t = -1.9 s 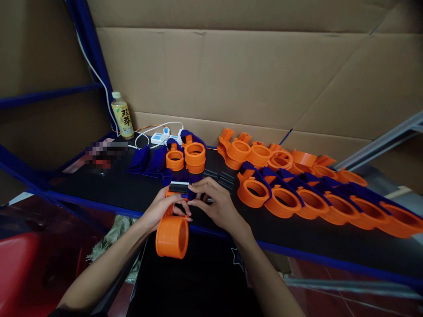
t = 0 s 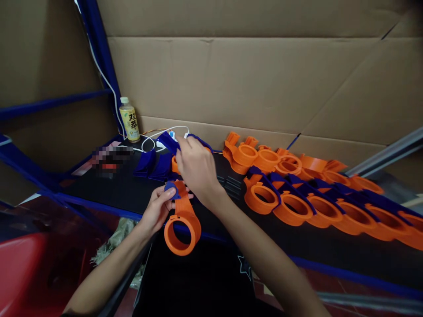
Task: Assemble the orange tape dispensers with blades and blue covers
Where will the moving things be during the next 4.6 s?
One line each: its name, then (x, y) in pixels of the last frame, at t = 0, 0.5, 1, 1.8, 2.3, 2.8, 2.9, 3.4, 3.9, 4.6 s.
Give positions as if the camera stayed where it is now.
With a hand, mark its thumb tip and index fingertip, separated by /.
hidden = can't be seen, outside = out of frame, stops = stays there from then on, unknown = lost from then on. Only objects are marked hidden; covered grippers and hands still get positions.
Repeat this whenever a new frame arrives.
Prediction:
orange tape dispenser body: (182, 224) (192, 231) (198, 230) (200, 241) (201, 242) (206, 228) (228, 209) (221, 156) (218, 159) (222, 162)
large blue cover: (170, 144) (196, 196) (202, 206) (216, 247) (216, 244) (227, 195) (230, 184) (220, 142) (217, 148) (221, 151)
small blue side cap: (170, 188) (179, 192) (183, 196) (192, 240) (197, 236) (187, 192) (212, 175) (212, 140) (212, 143) (212, 146)
left hand: (176, 189)/(183, 186) (182, 192)/(186, 188) (186, 196)/(189, 184) (199, 255)/(206, 209) (203, 247)/(206, 204) (186, 196)/(186, 184) (183, 194)/(184, 180) (189, 195)/(193, 189) (191, 197)/(195, 192) (192, 196)/(197, 193)
right hand: (184, 150)/(176, 137) (203, 215)/(197, 194) (207, 219)/(204, 202) (215, 227)/(216, 223) (215, 224)/(213, 223) (207, 243)/(207, 204) (224, 222)/(231, 185) (217, 159)/(224, 144) (214, 165)/(219, 157) (240, 151)/(246, 146)

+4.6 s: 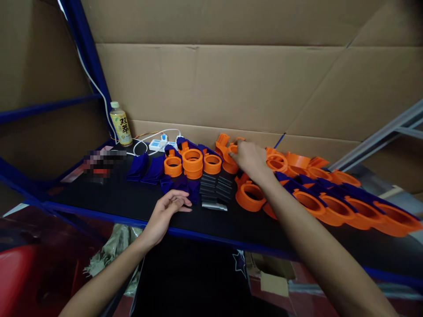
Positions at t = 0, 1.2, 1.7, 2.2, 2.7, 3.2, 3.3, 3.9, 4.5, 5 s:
orange tape dispenser body: (231, 150) (170, 219) (174, 233) (177, 234) (177, 237) (173, 232) (173, 231) (179, 231) (179, 233) (168, 229)
serrated metal blade: hidden hidden (207, 206) (205, 196) (188, 193) (186, 190) (186, 189) (183, 189) (183, 189) (172, 185)
black plastic strip: hidden hidden hidden hidden hidden hidden hidden (183, 194) (182, 194) (173, 189)
left hand: (183, 198)/(188, 194) (165, 187)/(177, 182) (181, 194)/(182, 193) (184, 198)/(186, 197) (188, 201)/(190, 197) (183, 194)/(184, 195) (183, 194)/(184, 195) (185, 198)/(186, 193) (182, 198)/(184, 196) (172, 191)/(181, 195)
right hand: (229, 152)/(235, 147) (208, 211)/(204, 211) (218, 205)/(216, 209) (211, 198)/(211, 199) (196, 196)/(194, 195) (209, 183)/(206, 177) (210, 183)/(207, 177) (192, 195)/(188, 192) (192, 198)/(186, 198) (196, 198)/(184, 192)

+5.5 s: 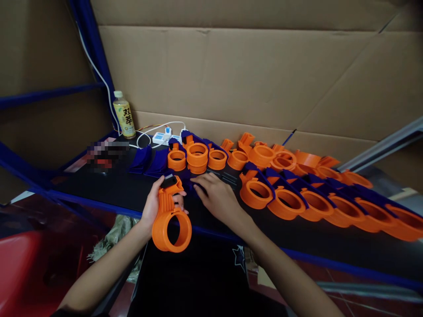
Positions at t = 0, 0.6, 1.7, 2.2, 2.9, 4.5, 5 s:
orange tape dispenser body: (171, 221) (173, 219) (166, 229) (173, 230) (179, 234) (172, 221) (188, 215)
serrated metal blade: (169, 177) (168, 176) hidden (181, 184) (182, 186) hidden hidden
black plastic strip: (170, 182) (170, 181) (181, 186) (181, 189) (182, 192) hidden hidden
small blue side cap: hidden (198, 182) (195, 187) (193, 191) (193, 194) (165, 185) (166, 187)
large blue cover: hidden hidden hidden (159, 161) (159, 161) (159, 162) (207, 167)
left hand: (165, 176)/(180, 185) (165, 177)/(182, 185) (177, 181)/(190, 190) (185, 192)/(188, 190) (189, 198)/(186, 193) (169, 183)/(176, 178) (174, 189)/(175, 178)
right hand: (196, 186)/(191, 181) (195, 180)/(194, 179) (195, 194)/(190, 178) (194, 199)/(189, 184) (197, 204)/(189, 189) (164, 162)/(160, 162) (217, 161)/(214, 131)

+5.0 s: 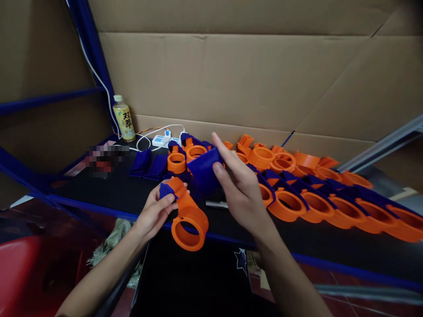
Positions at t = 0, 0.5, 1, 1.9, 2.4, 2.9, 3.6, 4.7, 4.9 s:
orange tape dispenser body: (188, 219) (197, 234) (194, 236) (207, 219) (207, 218) (207, 218) (206, 217) (194, 219) (195, 221)
serrated metal blade: hidden hidden hidden (171, 198) (169, 197) (171, 200) (170, 200) (172, 211) (174, 213)
small blue side cap: (166, 190) (180, 201) (177, 198) (177, 208) (176, 208) (179, 208) (179, 209) (183, 230) (185, 233)
large blue cover: (206, 171) (209, 206) (209, 199) (214, 199) (212, 200) (211, 201) (210, 201) (213, 224) (214, 225)
left hand: (173, 193)/(175, 182) (188, 204)/(182, 189) (184, 197)/(186, 191) (185, 207)/(177, 189) (186, 207)/(175, 189) (189, 208)/(177, 189) (188, 208)/(175, 189) (200, 236)/(180, 192) (202, 241)/(182, 195)
right hand: (216, 165)/(212, 135) (198, 214)/(198, 180) (205, 205)/(202, 182) (231, 193)/(234, 198) (229, 196)/(234, 202) (226, 198)/(230, 203) (224, 197)/(229, 204) (206, 232)/(203, 201) (206, 236)/(203, 203)

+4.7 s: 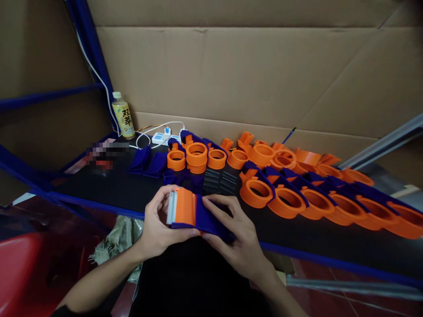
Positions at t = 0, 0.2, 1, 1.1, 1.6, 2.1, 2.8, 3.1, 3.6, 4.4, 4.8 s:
orange tape dispenser body: (194, 216) (194, 218) (199, 223) (199, 222) (200, 222) (200, 221) (187, 248) (192, 226) (203, 215) (217, 145) (215, 147)
serrated metal blade: (172, 208) (174, 210) (177, 219) (177, 217) (181, 217) (184, 205) hidden hidden hidden hidden hidden
small blue side cap: (182, 226) (184, 229) (189, 241) (189, 240) (193, 239) (192, 225) (194, 219) (177, 188) (188, 180) (205, 130) (203, 132)
large blue cover: (213, 220) (213, 221) (215, 225) (215, 224) (216, 222) (217, 225) (205, 255) (204, 224) (203, 189) (217, 133) (214, 135)
left hand: (200, 232)/(180, 189) (201, 237)/(182, 192) (205, 253)/(190, 199) (205, 254)/(191, 199) (208, 253)/(193, 198) (206, 232)/(195, 192) (210, 227)/(205, 205) (187, 189)/(180, 185) (185, 189)/(182, 180) (192, 195)/(199, 193) (195, 196)/(201, 196)
right hand: (205, 228)/(203, 198) (205, 232)/(203, 199) (209, 238)/(211, 203) (209, 239)/(211, 203) (212, 237)/(210, 202) (216, 235)/(211, 201) (203, 226)/(194, 204) (188, 252)/(193, 195) (205, 232)/(211, 191) (213, 149)/(219, 129) (208, 154)/(216, 131)

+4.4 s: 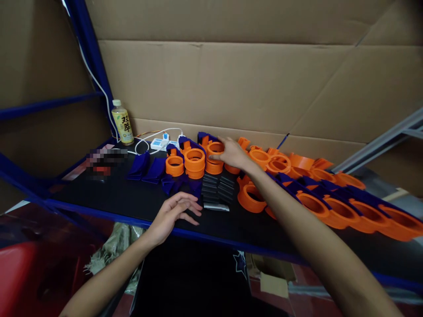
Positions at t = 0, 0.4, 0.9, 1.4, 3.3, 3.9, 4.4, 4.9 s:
orange tape dispenser body: (232, 167) hidden hidden hidden (233, 161) (233, 152) (251, 142) (190, 226)
left hand: (190, 200)/(197, 198) (192, 202)/(199, 202) (193, 203)/(200, 202) (193, 203)/(200, 202) (194, 203)/(200, 204) (194, 203)/(201, 204) (191, 203)/(201, 195) (177, 189)/(191, 193)
right hand: (210, 155)/(216, 135) (206, 160)/(213, 137) (207, 163)/(213, 138) (209, 157)/(221, 138) (233, 160)/(234, 160) (234, 152)/(233, 154) (253, 152)/(250, 151) (227, 189)/(224, 188)

